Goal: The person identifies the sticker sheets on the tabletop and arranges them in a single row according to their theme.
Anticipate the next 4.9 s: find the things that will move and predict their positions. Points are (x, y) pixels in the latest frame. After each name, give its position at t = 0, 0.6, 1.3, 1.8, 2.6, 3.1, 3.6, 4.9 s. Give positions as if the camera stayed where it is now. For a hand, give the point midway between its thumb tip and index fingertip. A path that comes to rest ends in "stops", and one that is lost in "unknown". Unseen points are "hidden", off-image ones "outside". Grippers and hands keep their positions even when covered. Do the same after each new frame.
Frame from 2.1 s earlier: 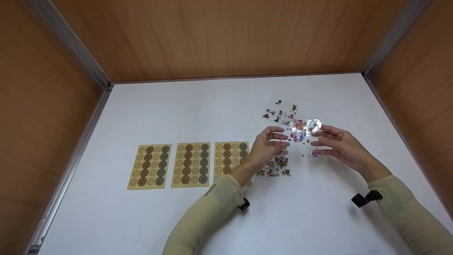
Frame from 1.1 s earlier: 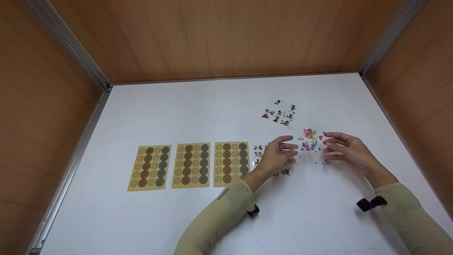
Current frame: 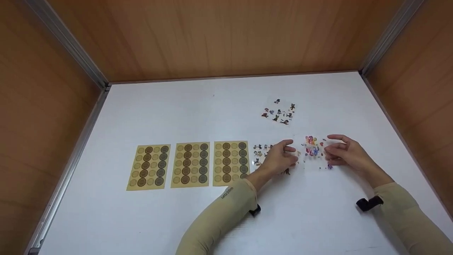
left hand: (293, 150) (293, 152) (292, 152) (294, 157) (291, 167) (291, 165) (290, 165) (285, 142)
right hand: (323, 143) (321, 144) (320, 146) (320, 147) (317, 152) (316, 155) (316, 156) (316, 136)

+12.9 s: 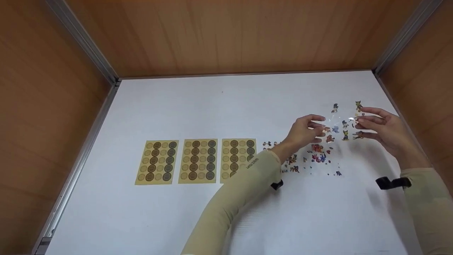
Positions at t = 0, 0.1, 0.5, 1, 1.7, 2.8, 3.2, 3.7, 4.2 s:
clear sticker sheet with brown and gray cartoon animals: hidden (349, 124) (361, 137) (368, 149) (366, 156) stops

